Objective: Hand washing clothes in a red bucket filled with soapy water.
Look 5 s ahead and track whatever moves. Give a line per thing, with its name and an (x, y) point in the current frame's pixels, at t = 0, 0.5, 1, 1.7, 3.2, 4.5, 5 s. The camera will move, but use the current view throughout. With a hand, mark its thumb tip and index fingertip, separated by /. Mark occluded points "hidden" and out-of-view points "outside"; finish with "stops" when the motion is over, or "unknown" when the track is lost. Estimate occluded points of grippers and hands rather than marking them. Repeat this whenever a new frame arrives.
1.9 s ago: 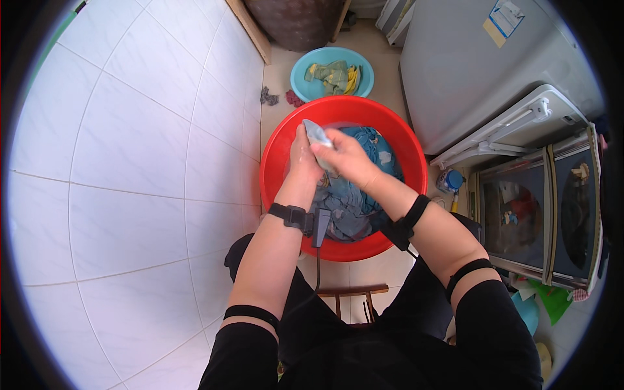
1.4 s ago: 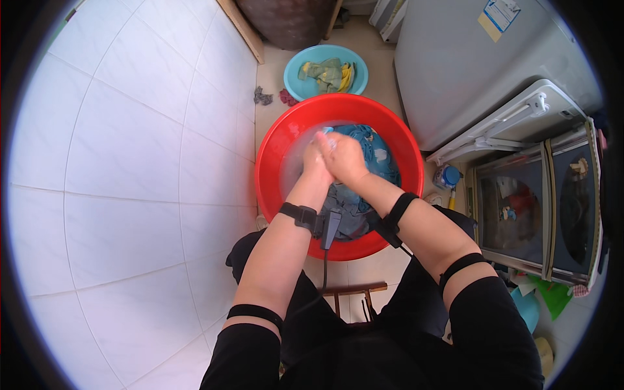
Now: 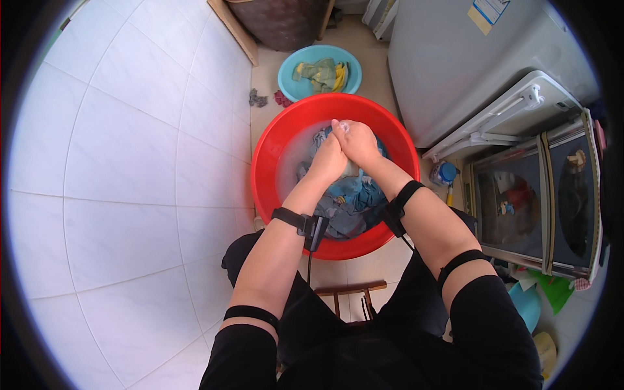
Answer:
turquoise and white small garment: (348, 164) (333, 146) (329, 137) (333, 158) (303, 146) (304, 138) (333, 186)
left hand: (353, 137)/(350, 132) (310, 116)/(319, 121) (292, 114)/(299, 114) (318, 121)/(332, 123) (270, 119)/(293, 119) (277, 119)/(302, 123) (317, 128)/(328, 128)
right hand: (331, 120)/(334, 132) (345, 91)/(335, 100) (350, 92)/(342, 96) (326, 116)/(328, 124) (296, 132)/(298, 131) (298, 138)/(304, 139) (316, 130)/(319, 137)

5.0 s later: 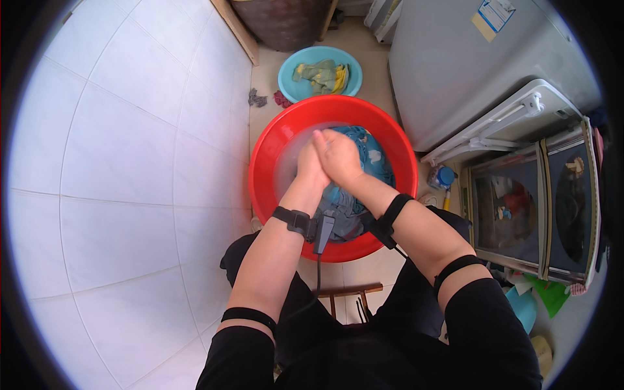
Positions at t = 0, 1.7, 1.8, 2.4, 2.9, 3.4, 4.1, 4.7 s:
turquoise and white small garment: (331, 191) (322, 178) (323, 169) (306, 149) (295, 138) (315, 155) (346, 130) (311, 138)
left hand: (316, 131)/(327, 131) (305, 128)/(316, 131) (307, 129)/(318, 132) (263, 120)/(288, 115) (293, 131)/(303, 134) (286, 118)/(306, 122) (328, 149)/(321, 145) (302, 125)/(316, 125)
right hand: (315, 134)/(317, 141) (301, 126)/(306, 138) (308, 119)/(311, 134) (299, 123)/(301, 127) (285, 139)/(296, 148) (301, 137)/(309, 129) (379, 71)/(364, 76) (297, 138)/(304, 138)

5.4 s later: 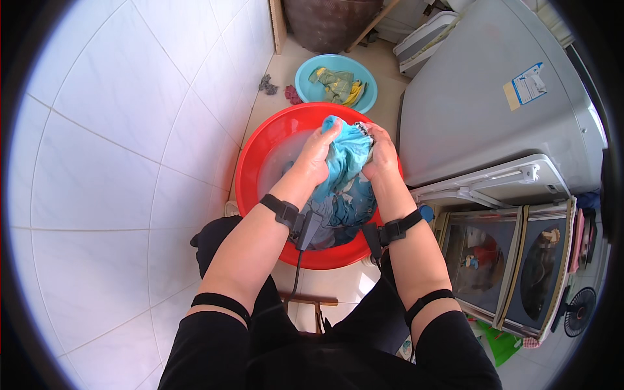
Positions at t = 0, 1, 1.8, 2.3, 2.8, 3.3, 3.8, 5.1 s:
turquoise and white small garment: (346, 156) (330, 150) (332, 165) (357, 149) (341, 167) (324, 153) (330, 154) (328, 164)
left hand: (332, 119)/(342, 125) (325, 140)/(334, 145) (336, 132)/(337, 132) (330, 126)/(337, 125) (334, 138)/(343, 145) (311, 134)/(321, 138) (316, 137)/(326, 140) (324, 155)/(314, 141)
right hand: (368, 125)/(359, 122) (321, 142)/(330, 151) (336, 141)/(339, 141) (386, 115)/(381, 115) (337, 135)/(341, 141) (311, 143)/(322, 145) (321, 138)/(326, 146) (370, 159)/(382, 160)

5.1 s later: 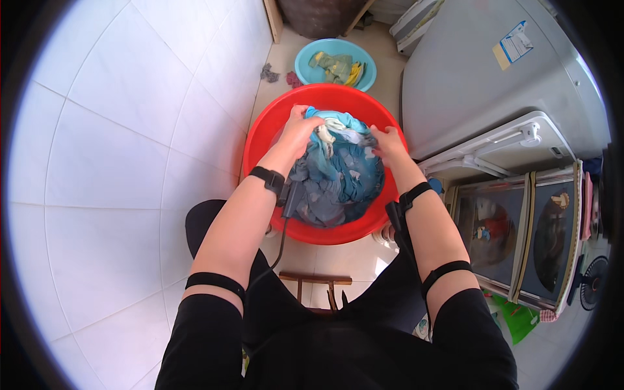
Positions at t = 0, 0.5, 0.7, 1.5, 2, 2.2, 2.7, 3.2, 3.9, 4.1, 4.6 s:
turquoise and white small garment: (333, 127) (335, 169) (334, 157) (321, 156) (324, 161) (322, 161) (323, 163) (325, 164) (328, 171) (330, 169) (332, 165)
left hand: (328, 117)/(319, 107) (335, 180)/(326, 167) (334, 193)/(329, 179) (327, 180)/(308, 164) (329, 179)/(309, 165) (326, 183)/(307, 168) (329, 183)/(311, 172) (332, 182)/(314, 170) (328, 190)/(311, 175) (338, 187)/(318, 174) (336, 189)/(319, 177)
right hand: (375, 124)/(389, 126) (348, 144)/(334, 148) (340, 144)/(333, 145) (317, 157)/(320, 150) (317, 149)/(320, 148) (316, 167)/(314, 163) (318, 161)/(318, 161) (318, 159)/(321, 159) (319, 179)/(321, 176) (317, 161)/(322, 163) (319, 170)/(323, 170)

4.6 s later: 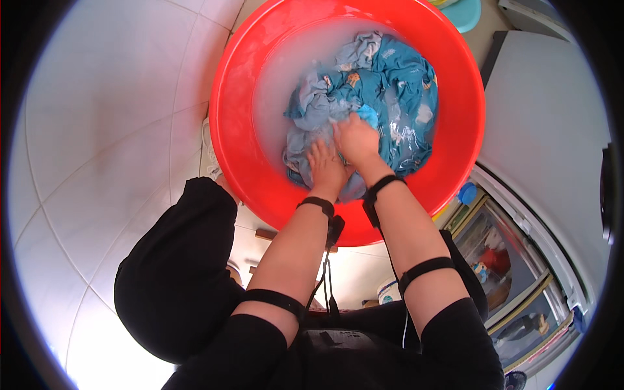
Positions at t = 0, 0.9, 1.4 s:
turquoise and white small garment: (355, 129) (358, 127) (391, 134)
left hand: (350, 164)/(329, 136) (333, 106)/(332, 87) (366, 182)/(362, 144)
right hand: (333, 134)/(339, 133) (378, 146)/(402, 113) (397, 141)/(393, 121)

